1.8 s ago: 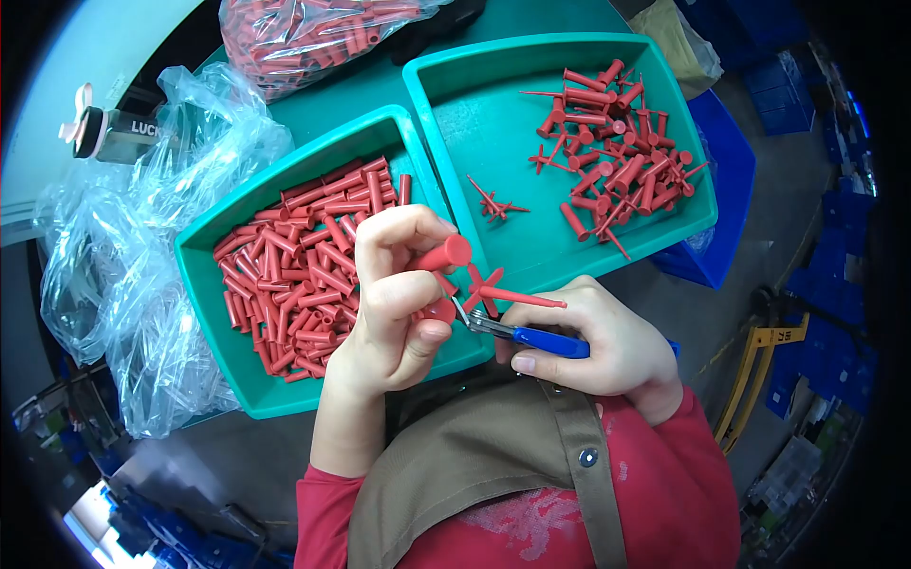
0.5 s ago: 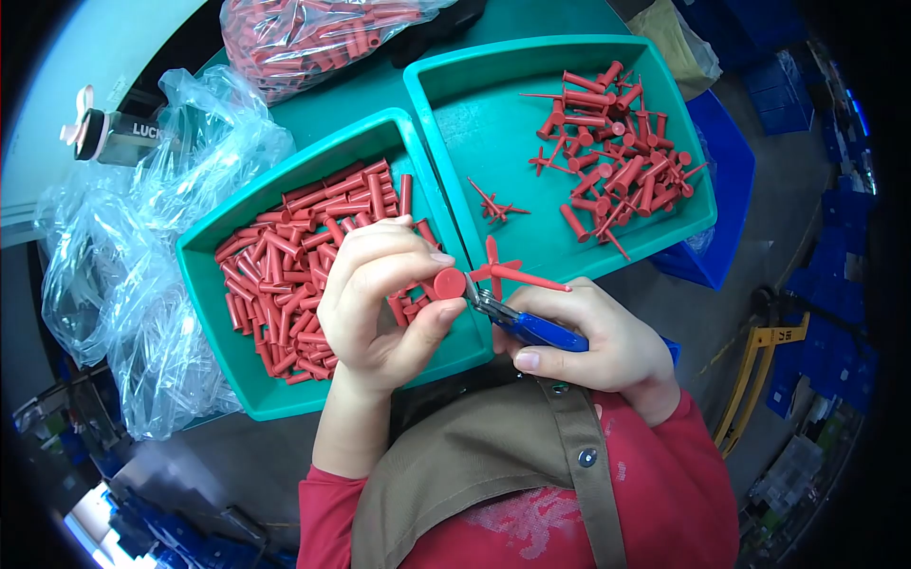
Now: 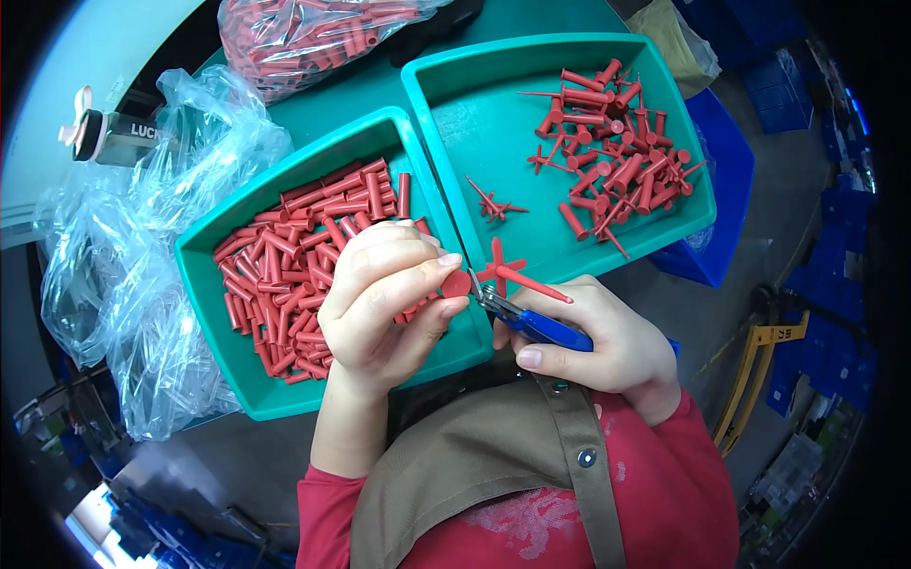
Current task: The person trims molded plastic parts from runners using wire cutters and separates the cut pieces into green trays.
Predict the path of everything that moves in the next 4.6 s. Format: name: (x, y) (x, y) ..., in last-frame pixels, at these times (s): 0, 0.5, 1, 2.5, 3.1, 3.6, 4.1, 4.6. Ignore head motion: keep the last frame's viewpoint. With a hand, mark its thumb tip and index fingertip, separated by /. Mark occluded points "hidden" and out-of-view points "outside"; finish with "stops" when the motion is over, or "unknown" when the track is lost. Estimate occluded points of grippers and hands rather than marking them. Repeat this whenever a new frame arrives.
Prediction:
blue-handled wire cutters: (524, 320) (548, 247) (517, 228) stops
red plastic runner: (504, 273) (528, 231) hidden hidden hidden hidden hidden hidden
red flanged plastic tube: (454, 284) (440, 256) hidden hidden hidden hidden hidden hidden
left hand: (473, 301)/(454, 260) (458, 275)/(443, 247) (193, 380)/(106, 337) unknown
right hand: (519, 361)/(513, 341) (535, 293)/(536, 253) (619, 252)/(623, 214) unknown

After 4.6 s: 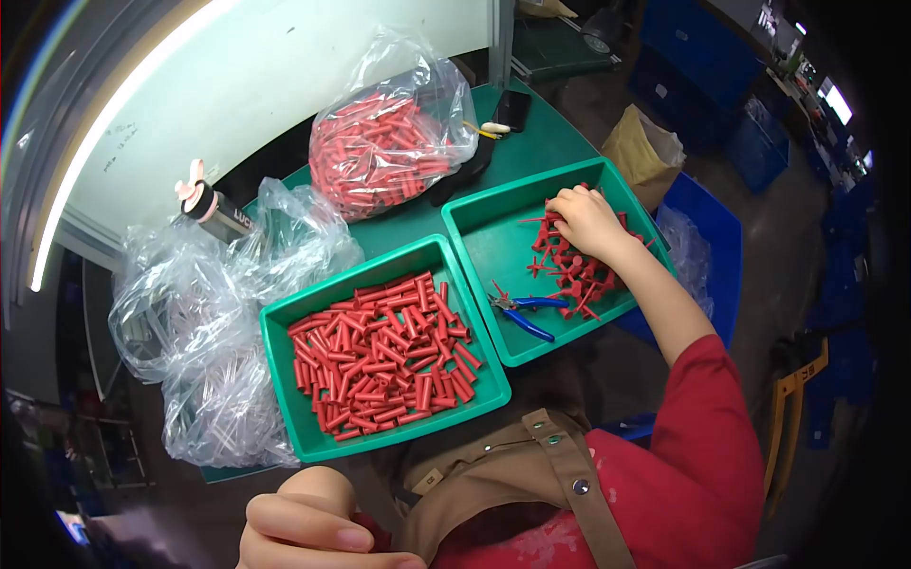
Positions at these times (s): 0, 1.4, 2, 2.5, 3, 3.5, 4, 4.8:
blue-handled wire cutters: (522, 312) (541, 289) (469, 351) (471, 349) (470, 354) (477, 379) (477, 386) (477, 376)
red plastic runner: hidden hidden (433, 311) (444, 317) (440, 324) (448, 350) (448, 361) (445, 339)
red flanged plastic tube: hidden hidden (410, 323) (420, 328) (417, 335) (422, 365) (420, 375) (417, 378)
red flanged plastic tube: hidden hidden (417, 289) (432, 290) (429, 300) (430, 328) (422, 345) (418, 356)
red flanged plastic tube: hidden hidden (442, 294) (456, 304) (454, 312) (456, 332) (450, 338) (425, 317)
left hand: outside (415, 321)/(412, 305) (420, 332)/(410, 305) (433, 336)/(421, 311) (424, 350)/(408, 313) (428, 372)/(428, 352) (426, 377)/(424, 366) (426, 387)/(423, 369)
right hand: (563, 216)/(553, 203) (546, 331)/(528, 289) (475, 383)/(454, 358) (475, 374)/(457, 356) (481, 379)/(461, 370) (488, 403)/(466, 390) (491, 402)/(466, 386) (482, 403)/(461, 387)

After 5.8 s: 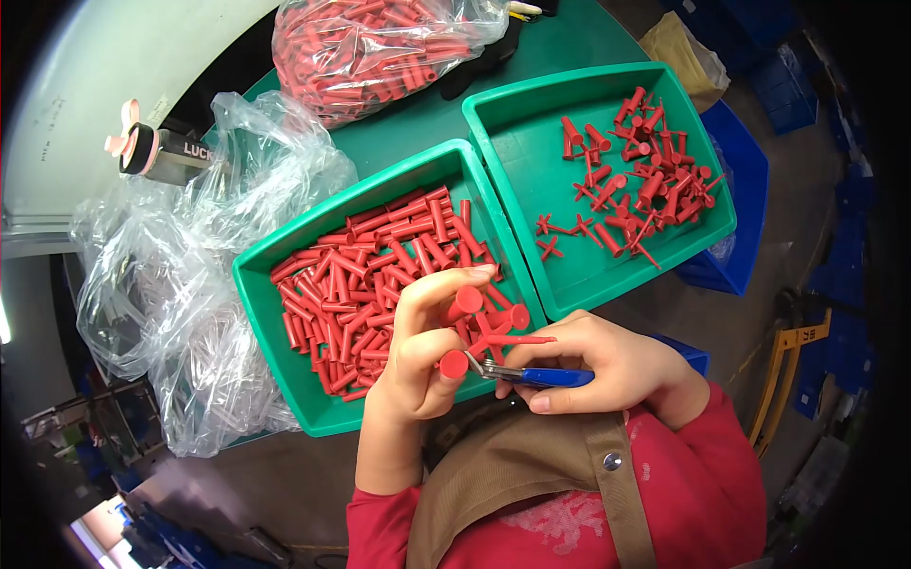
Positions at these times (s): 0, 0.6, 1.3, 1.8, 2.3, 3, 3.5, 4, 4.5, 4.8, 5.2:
blue-handled wire cutters: (525, 376) (527, 374) (537, 372) (530, 361) (533, 357) (528, 366) (525, 374) (540, 362) (533, 364) stops
red plastic runner: (494, 339) (495, 334) (488, 318) (493, 321) (502, 318) (499, 332) (493, 341) (482, 325) (487, 318) (492, 318) (496, 322)
red flanged plastic tube: (453, 364) (456, 362) (460, 376) (470, 381) (438, 365) hidden hidden hidden hidden hidden hidden
red flanged plastic tube: (464, 303) (464, 300) (446, 335) (455, 344) (459, 338) (457, 354) (453, 367) (457, 376) (470, 379) (476, 380) hidden
red flanged plastic tube: (510, 317) (513, 309) (460, 279) (465, 283) (476, 278) (471, 293) (462, 309) (441, 335) (452, 344) stops
left hand: (465, 367)/(467, 333) (473, 364)/(467, 332) (479, 371)/(466, 346) (491, 381)/(474, 355) (452, 397)/(445, 339) (482, 363)/(455, 334) (464, 387)/(468, 345) (476, 380)/(462, 352) (491, 391)/(471, 357) (497, 391)/(473, 358) (447, 388)/(430, 324)
right hand: (534, 408)/(507, 388) (537, 402)/(510, 371) (545, 409)/(516, 388) (534, 403)/(510, 379) (537, 394)/(515, 375) (530, 400)/(508, 365) (533, 406)/(504, 383) (547, 397)/(519, 377) (538, 400)/(510, 377) stops

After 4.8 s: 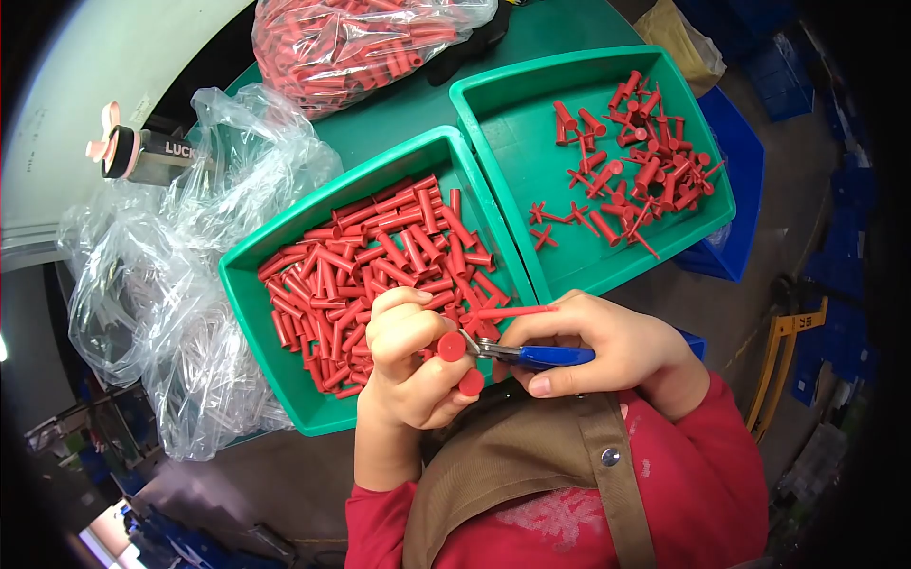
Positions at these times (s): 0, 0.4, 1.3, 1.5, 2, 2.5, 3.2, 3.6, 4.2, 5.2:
blue-handled wire cutters: (525, 356) (526, 358) (575, 324) (623, 310) (641, 281) (584, 282) (532, 354) (532, 362) (565, 299) (582, 272)
red plastic runner: (484, 314) (489, 320) (551, 285) (597, 277) hidden hidden (579, 244) stops
red flanged plastic tube: (450, 346) (446, 348) (517, 301) (580, 281) (589, 314) (519, 362) (468, 376) (468, 381) hidden hidden
left hand: (491, 393)/(466, 357) (437, 394)/(419, 324) (536, 320)/(515, 279) (596, 300)/(573, 257) (591, 328)/(584, 290) (516, 382)/(522, 338) (472, 411)/(460, 354) (486, 413)/(458, 361) (437, 323)/(426, 311) (495, 370)/(469, 342)
right hand: (532, 398)/(503, 370) (529, 397)/(505, 374) (578, 356)/(557, 326) (622, 337)/(605, 307) (599, 347)/(608, 260) (543, 371)/(533, 300) (552, 344)/(525, 298) (559, 340)/(530, 311) (554, 319)/(542, 276) (537, 335)/(530, 288)

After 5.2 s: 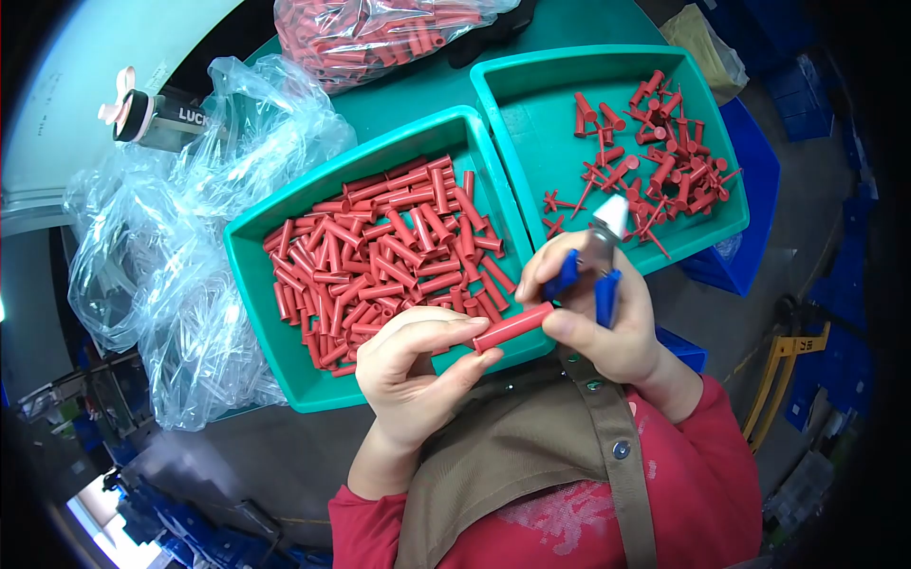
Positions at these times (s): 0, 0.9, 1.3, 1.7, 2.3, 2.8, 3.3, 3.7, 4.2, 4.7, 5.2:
blue-handled wire cutters: (595, 259) (599, 312) (554, 335) (545, 336) (556, 347) (556, 345) (552, 348) (547, 340) (542, 344) stops
red flanged plastic tube: (512, 327) (506, 337) (502, 341) (501, 336) (506, 341) (503, 344) (505, 344) (498, 342) stops
left hand: (498, 356)/(474, 324) (501, 365)/(466, 326) (495, 362)/(479, 335) (487, 356)/(482, 330) (496, 369)/(491, 351) (486, 360)/(489, 335) (485, 367)/(490, 342) (481, 360)/(483, 338) (474, 359)/(476, 329) unknown
right hand: (545, 321)/(541, 272) (532, 341)/(543, 305) (587, 308)/(554, 272) (583, 312)/(546, 272) (577, 328)/(562, 296) (588, 321)/(557, 288) (586, 324)/(547, 283) (598, 327)/(555, 275) (595, 327)/(549, 276) stops

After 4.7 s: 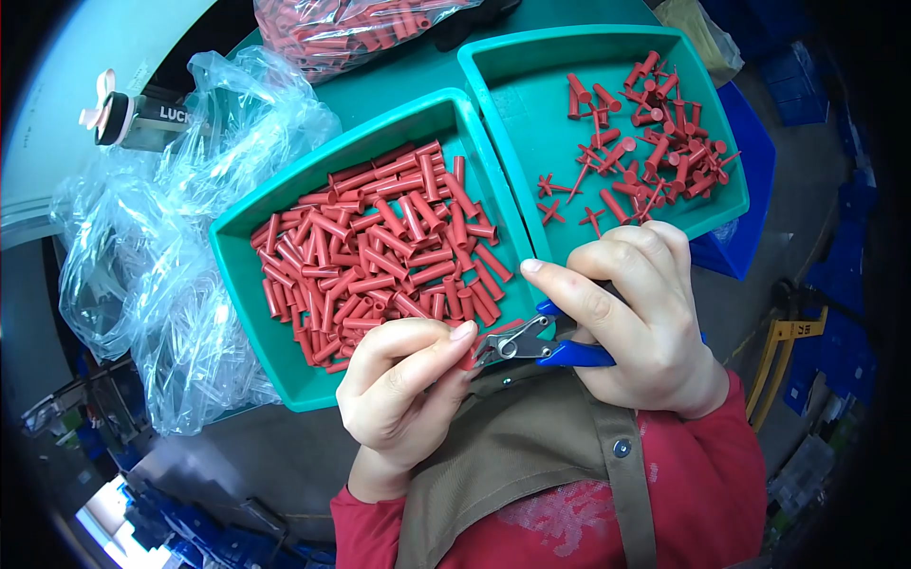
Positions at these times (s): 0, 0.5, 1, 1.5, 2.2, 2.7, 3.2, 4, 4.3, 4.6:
blue-handled wire cutters: (538, 341) (537, 338) (559, 273) (575, 315) (541, 259) (549, 289) (603, 318) (539, 346) (524, 340) (520, 346)
red flanged plastic tube: hidden hidden hidden hidden hidden (479, 336) (484, 342) (472, 350) (467, 358) (465, 359)
right hand: (590, 322)/(546, 271) (592, 320)/(545, 270) (530, 344)/(518, 297) (512, 351)/(522, 310) (525, 278)/(519, 234) (502, 339)/(499, 300) (508, 345)/(532, 316) (536, 356)/(507, 308) (556, 328)/(512, 277) (561, 322)/(510, 279)

